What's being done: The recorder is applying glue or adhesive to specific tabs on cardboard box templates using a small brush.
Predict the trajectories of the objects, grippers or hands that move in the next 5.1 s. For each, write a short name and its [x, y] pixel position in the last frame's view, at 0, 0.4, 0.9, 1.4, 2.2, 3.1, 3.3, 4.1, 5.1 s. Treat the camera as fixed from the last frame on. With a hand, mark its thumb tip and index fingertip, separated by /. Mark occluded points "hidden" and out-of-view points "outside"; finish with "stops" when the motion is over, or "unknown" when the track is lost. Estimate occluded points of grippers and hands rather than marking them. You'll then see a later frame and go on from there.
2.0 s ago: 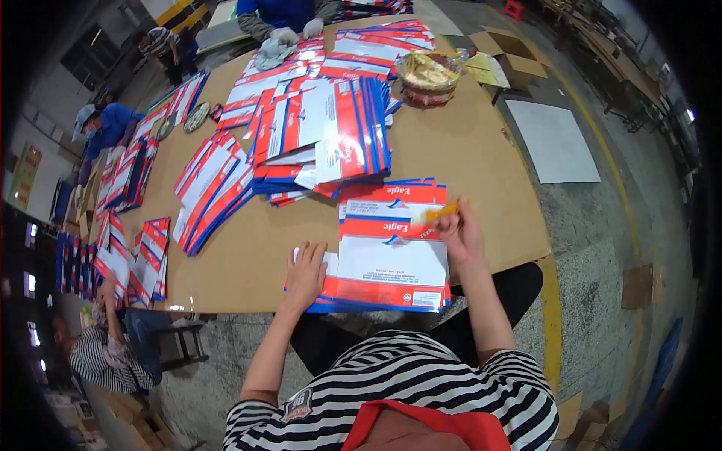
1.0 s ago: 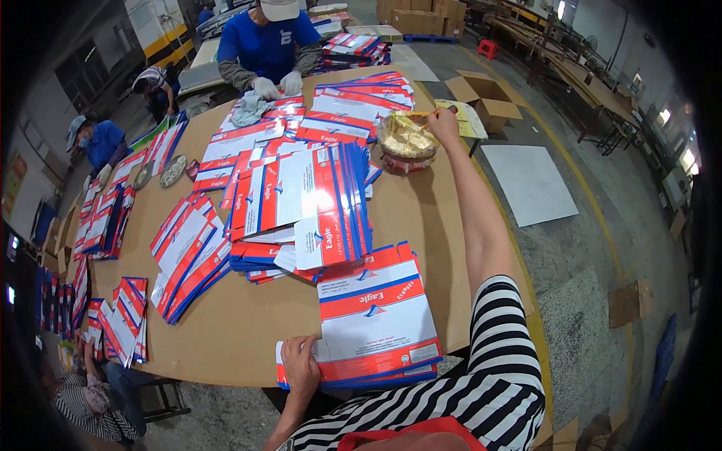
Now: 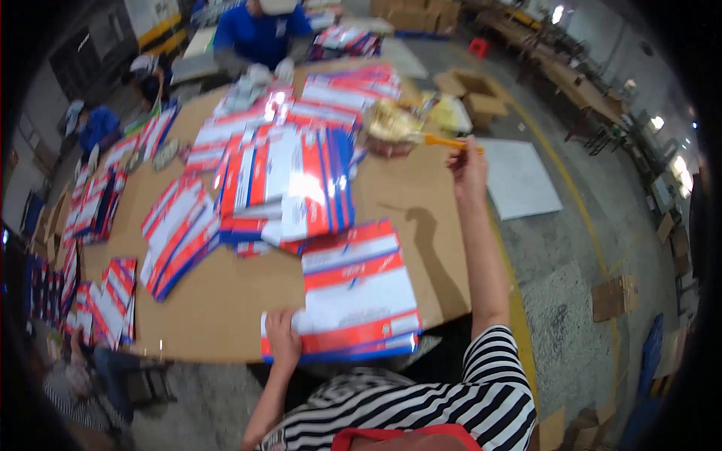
yellow glue brush: [446, 142] [377, 296] [350, 313] [344, 317] [338, 328] [328, 339] [324, 338] [334, 333] [336, 331]
left hand: [288, 328]/[294, 311] [287, 321]/[292, 310] [275, 325]/[280, 324] [272, 324]/[275, 329] [274, 326]/[276, 333] [277, 328]/[279, 334] [277, 327]/[280, 334] [279, 327]/[280, 335] [272, 327]/[274, 336]
right hand: [471, 137]/[460, 139] [401, 283]/[389, 288] [365, 301]/[356, 308] [358, 305]/[349, 312] [348, 318]/[342, 326] [337, 335]/[336, 340] [334, 337]/[335, 338] [344, 329]/[340, 335] [347, 323]/[342, 330]

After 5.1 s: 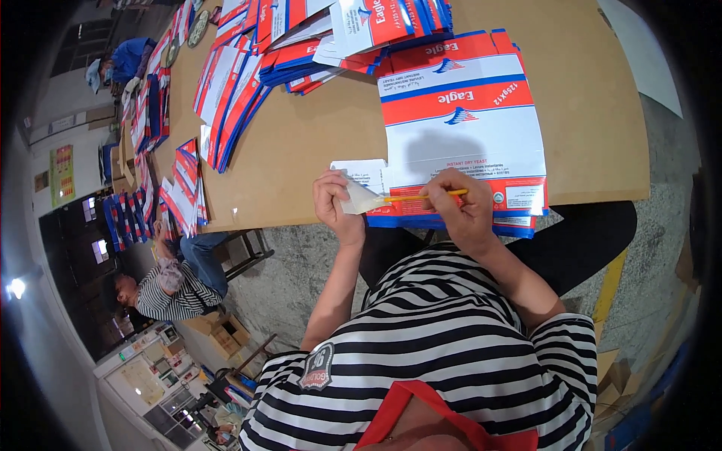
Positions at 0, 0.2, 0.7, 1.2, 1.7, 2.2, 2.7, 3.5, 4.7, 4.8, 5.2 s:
yellow glue brush: [417, 197] [426, 185] [422, 188] [420, 193] [422, 187] [418, 195] [423, 191] [423, 199] [415, 199] [414, 197] [401, 199]
right hand: [433, 187]/[427, 195] [438, 175]/[435, 180] [431, 175]/[429, 187] [426, 178]/[427, 189] [432, 171]/[430, 185] [424, 179]/[424, 191] [431, 175]/[427, 189] [427, 184]/[427, 195] [420, 193]/[420, 196] [422, 192]/[421, 195] [410, 202]/[409, 198]

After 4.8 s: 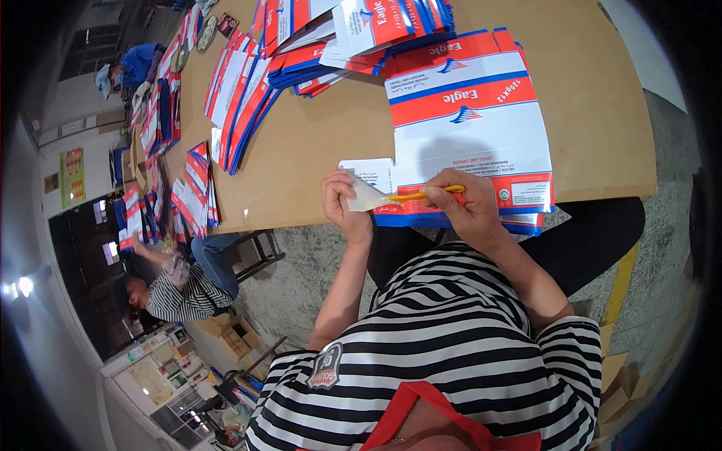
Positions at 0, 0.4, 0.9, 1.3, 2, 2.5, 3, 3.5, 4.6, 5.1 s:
yellow glue brush: [420, 195] [407, 197] [400, 208] [469, 176] [556, 169] [641, 238] [309, 73] [270, 87] [262, 79] [270, 94]
flat Eagle box template: [469, 138] [468, 136] [468, 136] [467, 136] [467, 138] [440, 189] [295, 196] [291, 177] [266, 128] [262, 134]
left hand: [347, 183]/[350, 195] [351, 183]/[355, 194] [352, 181]/[356, 192] [348, 176]/[356, 177] [411, 219]/[389, 161] [337, 220]/[335, 198] [287, 256]/[277, 240] [297, 239]/[286, 217] [267, 160]/[261, 145] [292, 157]/[281, 150]
right hand: [427, 190]/[427, 193] [416, 199]/[415, 196] [408, 211]/[408, 205] [502, 166]/[484, 172] [601, 169]/[577, 154] [664, 214]/[649, 234] [334, 43]/[319, 64] [281, 71]/[293, 82] [272, 65]/[284, 71] [285, 73]/[283, 81]

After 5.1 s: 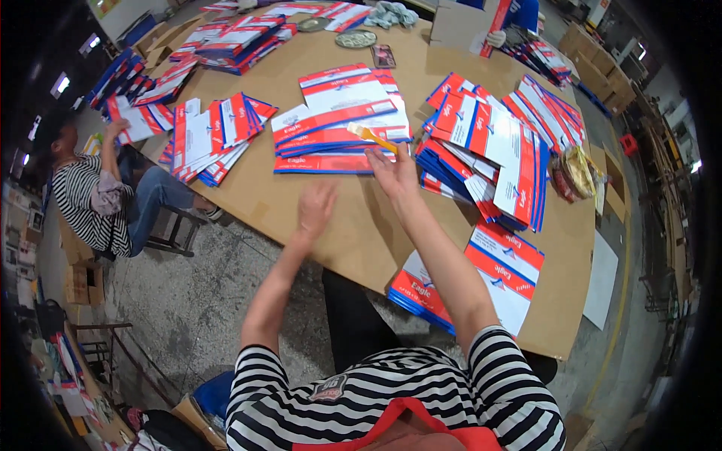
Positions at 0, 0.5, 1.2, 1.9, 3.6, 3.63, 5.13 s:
yellow glue brush: [376, 139] [500, 295] [471, 295] [457, 300] [464, 296] [463, 295] [454, 297]
left hand: [342, 199]/[339, 184] [422, 276]/[437, 254] [403, 266]/[413, 266] [397, 266]/[404, 272] stops
right hand: [406, 142]/[391, 141] [524, 297]/[512, 296] [488, 296]/[476, 296] [470, 301]/[460, 303] [476, 291]/[464, 295] [478, 290]/[465, 294] [467, 296]/[458, 298]

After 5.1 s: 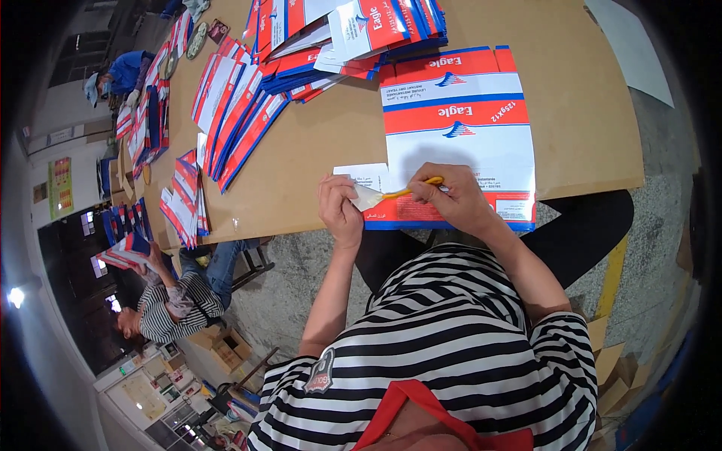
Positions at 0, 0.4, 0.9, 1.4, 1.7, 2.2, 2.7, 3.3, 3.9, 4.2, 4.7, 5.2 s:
yellow glue brush: [404, 192] [417, 185] [429, 121] [277, 117] [281, 85] [249, 90] [272, 92] [451, 148] [441, 143] [423, 163] [405, 184] [398, 187]
flat Eagle box template: [458, 148] [460, 145] [449, 146] [401, 168] [340, 183] [257, 163] [259, 138] [252, 154] stops
flat Eagle box template: hidden hidden hidden hidden [332, 210] [332, 210] [332, 210] [358, 185] [397, 164] [431, 155] [435, 146] [437, 135]
left hand: [344, 190]/[351, 194] [346, 186]/[355, 189] [404, 221]/[371, 152] [366, 239]/[364, 202] [319, 253]/[316, 228] [267, 225]/[257, 204] [267, 162]/[255, 155] [366, 197]/[359, 173] [352, 188]/[358, 177] [339, 184]/[346, 181] [337, 189]/[343, 191] [326, 191]/[343, 195]
right hand: [416, 182]/[416, 186] [422, 184]/[422, 190] [477, 104]/[458, 104] [283, 88]/[297, 95] [296, 73]/[303, 82] [266, 70]/[268, 80] [285, 72]/[300, 88] [477, 123]/[464, 140] [488, 125]/[462, 135] [453, 144]/[438, 153] [418, 171]/[412, 181] [413, 175]/[408, 186]

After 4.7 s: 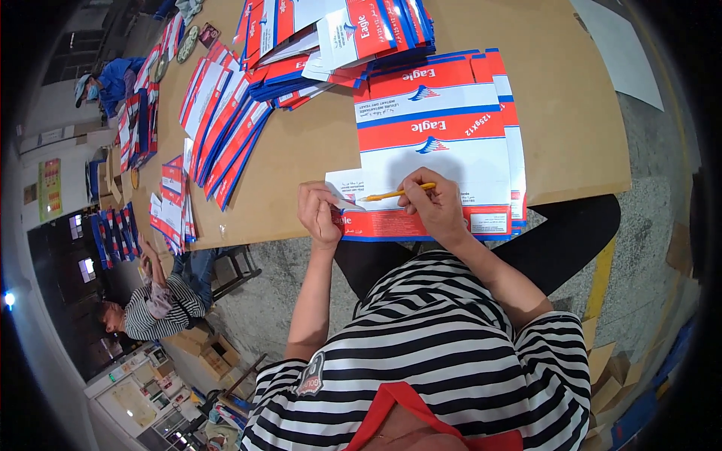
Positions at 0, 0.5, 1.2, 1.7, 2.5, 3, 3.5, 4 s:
yellow glue brush: [395, 194] [387, 197] [378, 209] [393, 199] outside outside outside outside
flat Eagle box template: [432, 161] [434, 151] [428, 152] [442, 146] [423, 149] [406, 124] [388, 113] [386, 118]
left hand: [325, 198]/[331, 200] [314, 201]/[331, 204] [313, 200]/[330, 205] [318, 196]/[329, 205] [327, 192]/[338, 192] stops
right hand: [408, 181]/[402, 190] [403, 185]/[397, 195] [396, 194]/[394, 205] [409, 190]/[404, 199] outside outside outside outside

